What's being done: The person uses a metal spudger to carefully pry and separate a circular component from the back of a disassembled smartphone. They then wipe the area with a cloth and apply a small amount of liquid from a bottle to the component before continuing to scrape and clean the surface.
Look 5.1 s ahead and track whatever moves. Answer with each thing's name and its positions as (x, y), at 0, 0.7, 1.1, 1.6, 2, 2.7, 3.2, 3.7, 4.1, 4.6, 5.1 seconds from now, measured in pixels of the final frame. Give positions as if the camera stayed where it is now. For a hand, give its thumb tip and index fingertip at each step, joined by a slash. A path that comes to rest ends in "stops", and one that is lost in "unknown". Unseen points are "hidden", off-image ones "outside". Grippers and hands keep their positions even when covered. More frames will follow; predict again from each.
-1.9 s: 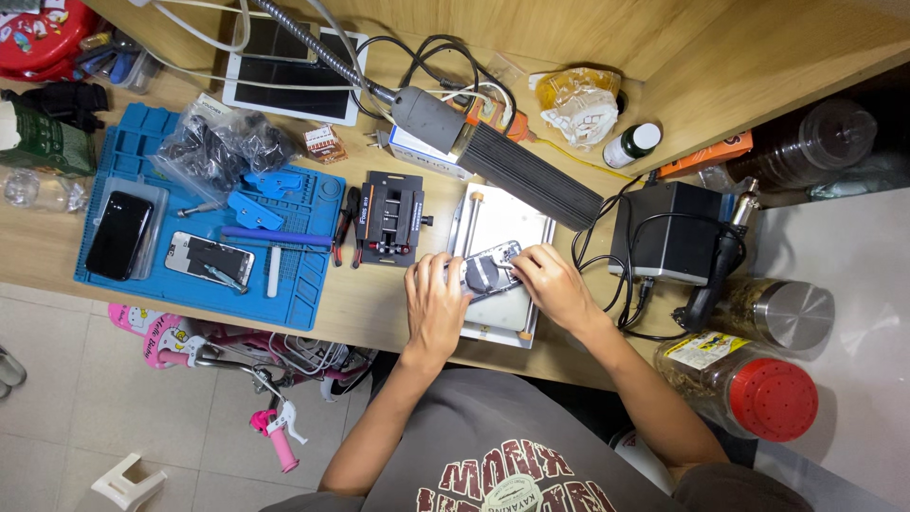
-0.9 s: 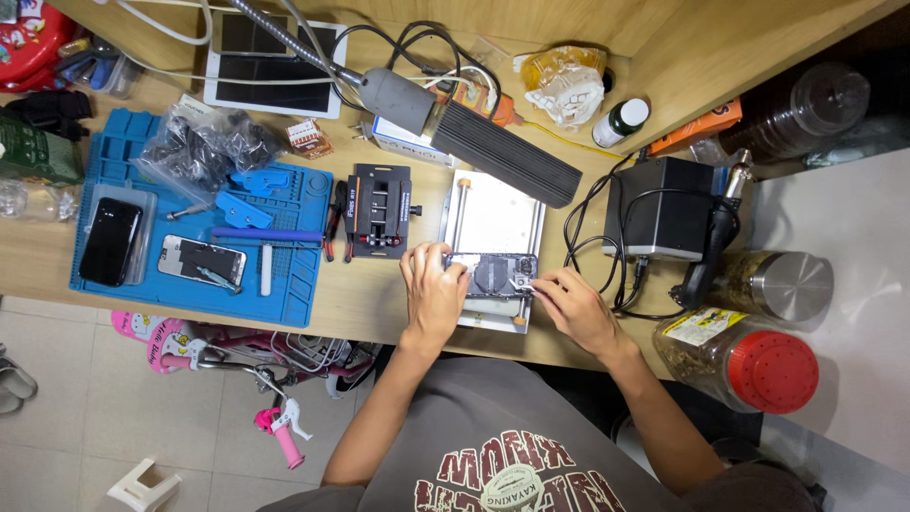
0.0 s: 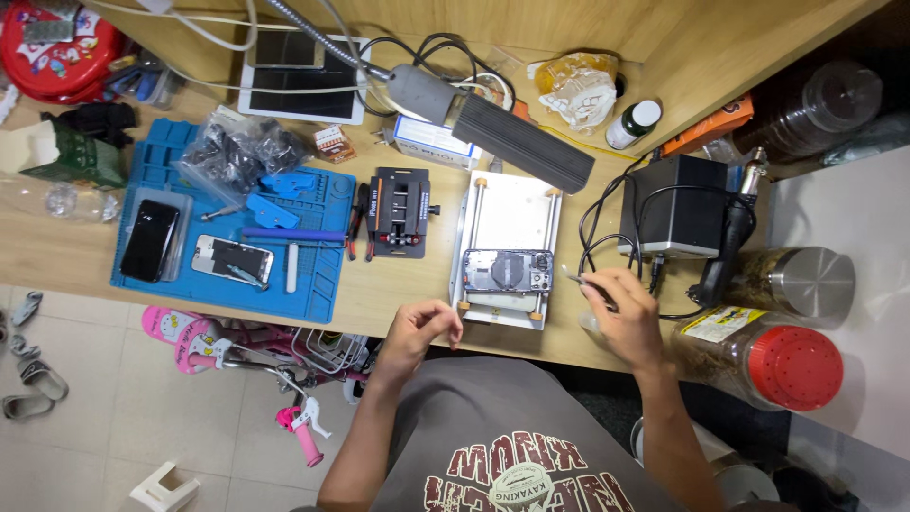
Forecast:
disassembled smartphone: (508, 270) (508, 270) (508, 270) (508, 270) (508, 270) (508, 270) (508, 270) (508, 270) (510, 213) (510, 216) (508, 222)
metal spudger: (584, 283) (575, 311) (595, 331) (620, 462) outside (628, 508) (571, 449) (516, 282) (564, 220) (540, 228) (541, 229)
gray cloth: hidden hidden hidden outside outside outside (621, 421) (514, 195) (503, 146) (499, 147) (495, 153)
left hand: (457, 312)/(461, 328) (425, 272)/(418, 276) (462, 296)/(458, 294) (616, 412)/(619, 406) (645, 466)/(649, 456) outside (540, 421)/(561, 382) (452, 259)/(458, 229) (466, 236)/(478, 208) (472, 236)/(475, 218) (470, 243)/(477, 222)
right hand: (585, 290)/(587, 276) (572, 314)/(577, 302) (592, 331)/(595, 318) (612, 464)/(629, 452) outside outside (549, 434)/(551, 409) (492, 283)/(509, 250) (564, 236)/(559, 210) (548, 239)/(546, 226) (547, 237)/(545, 229)

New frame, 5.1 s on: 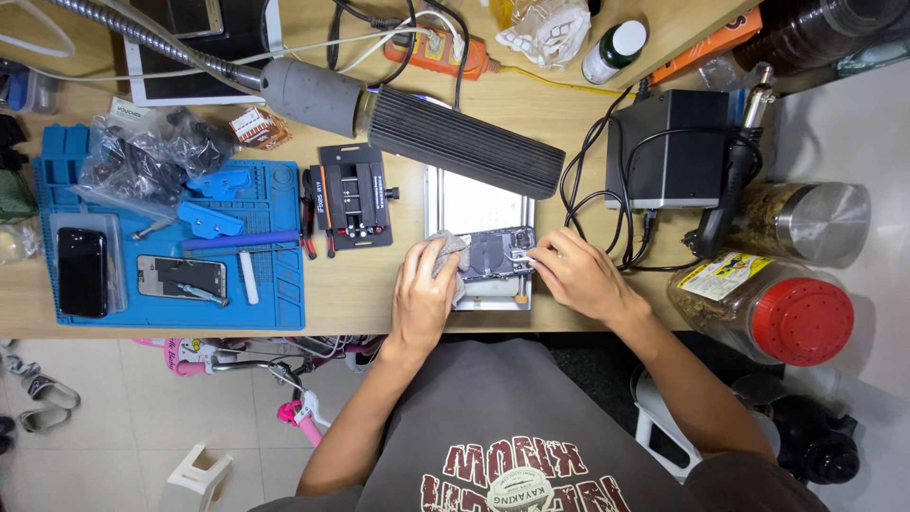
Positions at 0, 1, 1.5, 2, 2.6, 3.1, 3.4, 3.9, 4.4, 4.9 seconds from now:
metal spudger: (528, 256) (514, 257) (509, 255) (508, 261) (510, 256) (514, 259) (517, 264) (516, 258) stops
right hand: (536, 265)/(532, 255) (522, 266)/(519, 252) (513, 264)/(515, 251) (514, 272)/(515, 258) (516, 268)/(518, 255) (519, 271)/(522, 260) (522, 271)/(525, 261) (520, 269)/(523, 258) stops

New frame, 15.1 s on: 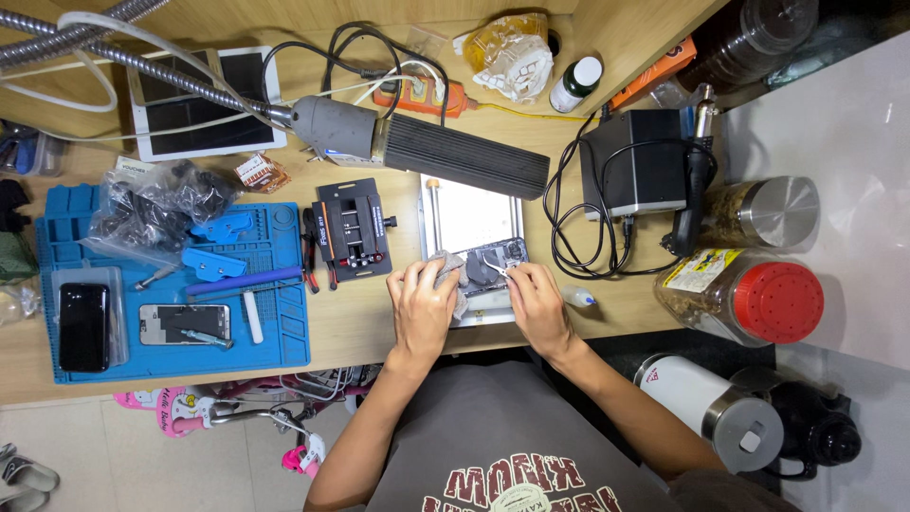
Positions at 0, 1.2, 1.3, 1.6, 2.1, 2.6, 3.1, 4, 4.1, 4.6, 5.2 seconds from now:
metal spudger: (500, 269) (506, 267) (507, 265) (505, 266) (508, 265) (617, 316) (596, 311) (558, 302) (557, 301) stops
small squeeze bottle with blue tip: (577, 297) (577, 297) (577, 297) (577, 297) (577, 297) (577, 297) (584, 299) (535, 273) stops
right hand: (510, 283)/(509, 270) (517, 282)/(516, 268) (516, 276)/(516, 264) (515, 277)/(514, 265) (515, 275)/(515, 264) (606, 306)/(614, 292) (564, 300)/(591, 281) (549, 294)/(552, 260) (548, 294)/(551, 260) (541, 299)/(542, 257) (537, 297)/(540, 257)

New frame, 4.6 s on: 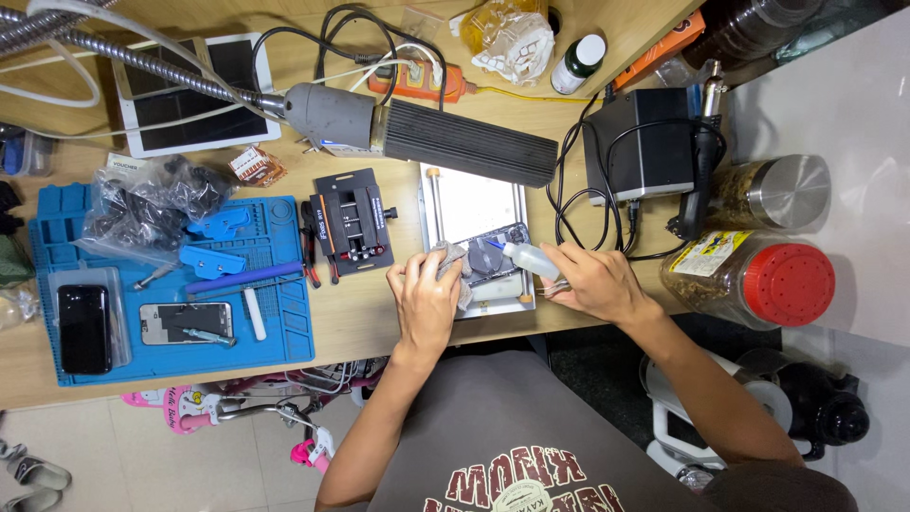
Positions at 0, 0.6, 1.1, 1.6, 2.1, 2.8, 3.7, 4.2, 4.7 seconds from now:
metal spudger: (556, 289) (553, 289) (554, 288) (557, 292) (563, 292) (605, 291) (617, 338) (508, 249) (503, 249)
small squeeze bottle with blue tip: (532, 260) (534, 262) (534, 260) (541, 262) (546, 263) (593, 269) (578, 265) stops
right hand: (544, 289)/(544, 246) (539, 287)/(542, 246) (542, 284)/(543, 244) (545, 284)/(550, 245) (550, 284)/(556, 251) (575, 283)/(589, 259) (600, 328)/(611, 310) (511, 258)/(509, 241) (508, 255)/(506, 240)

